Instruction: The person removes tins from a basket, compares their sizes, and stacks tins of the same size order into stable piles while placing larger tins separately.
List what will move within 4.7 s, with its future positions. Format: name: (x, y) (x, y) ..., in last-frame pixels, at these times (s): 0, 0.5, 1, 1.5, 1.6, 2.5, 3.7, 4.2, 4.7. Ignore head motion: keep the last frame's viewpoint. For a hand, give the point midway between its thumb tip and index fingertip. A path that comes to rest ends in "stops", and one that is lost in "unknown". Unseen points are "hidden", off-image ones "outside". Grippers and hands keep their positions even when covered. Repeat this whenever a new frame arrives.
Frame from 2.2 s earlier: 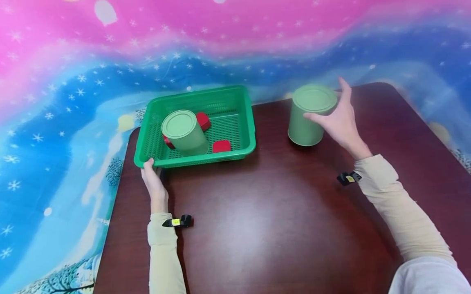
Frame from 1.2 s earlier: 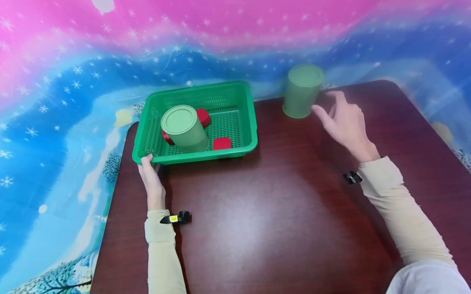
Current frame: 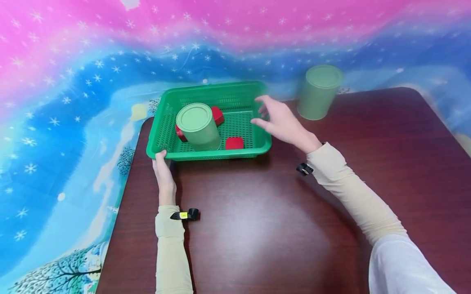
small red square tin: (235, 145) (235, 145) (232, 143) (234, 142) (232, 143) (233, 141) (234, 137) (232, 127) (233, 120)
right hand: (255, 111) (236, 140) (231, 135) (239, 135) (239, 137) (233, 138) (231, 129) (232, 115) (236, 108)

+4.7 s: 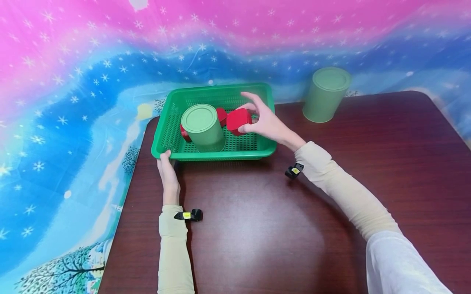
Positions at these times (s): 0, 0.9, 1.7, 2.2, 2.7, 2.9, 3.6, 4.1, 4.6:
small red square tin: (238, 122) (255, 100) (290, 79) (299, 68) (296, 66) (293, 66) (290, 73) stops
right hand: (241, 109) (257, 90) (291, 63) (300, 58) (305, 56) (303, 58) (294, 67) (298, 63) (302, 62)

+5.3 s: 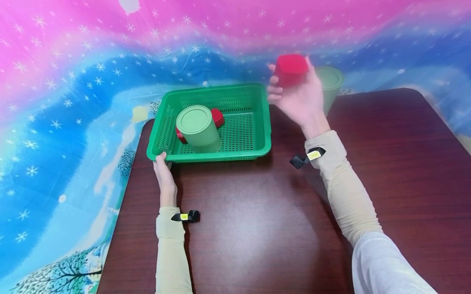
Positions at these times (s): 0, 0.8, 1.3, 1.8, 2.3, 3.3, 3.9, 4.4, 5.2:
small red square tin: (291, 70) (283, 80) (289, 75) (288, 74) (289, 78) (309, 108) (309, 123) (306, 134) (306, 136)
right hand: (292, 57) (286, 71) (294, 68) (294, 69) (295, 73) (312, 98) (312, 112) (307, 126) (307, 130)

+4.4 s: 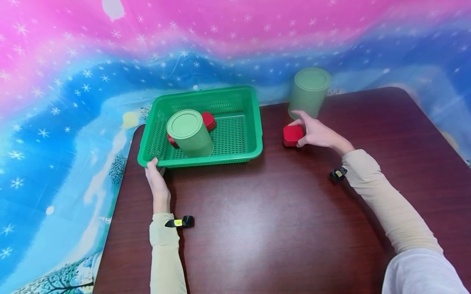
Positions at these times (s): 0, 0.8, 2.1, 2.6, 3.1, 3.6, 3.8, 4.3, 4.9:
right hand: (297, 127) (297, 131) (291, 126) (272, 106) (242, 100) (221, 100) (214, 102) (198, 112) (188, 122)

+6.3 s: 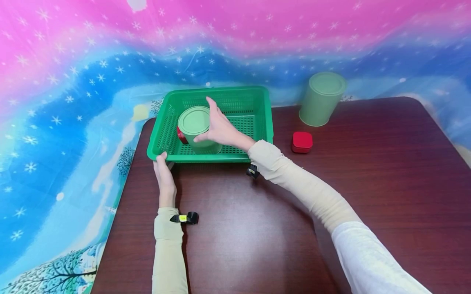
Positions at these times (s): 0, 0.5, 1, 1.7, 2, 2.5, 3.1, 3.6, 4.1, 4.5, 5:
large green cylindrical tin: (199, 130) (204, 130) (218, 116) (252, 101) (261, 97) (275, 94) (306, 91) (320, 98) (334, 101) (344, 106) (346, 113)
right hand: (202, 118) (203, 111) (222, 92) (262, 71) (273, 66) (292, 61) (326, 57) (343, 64) (358, 70) (369, 75) (371, 83)

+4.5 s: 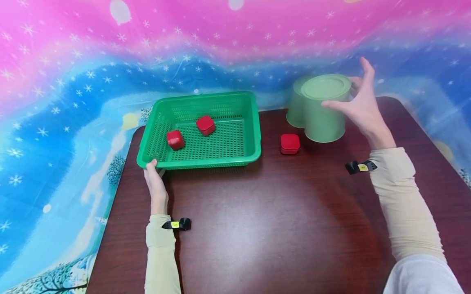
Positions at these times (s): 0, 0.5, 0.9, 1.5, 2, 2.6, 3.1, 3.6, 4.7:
large green cylindrical tin: (325, 108) (328, 114) (331, 119) (333, 123) stops
right hand: (346, 78) (349, 86) (353, 92) (357, 101) (358, 112) (359, 115) (361, 114) (365, 108) (291, 74)

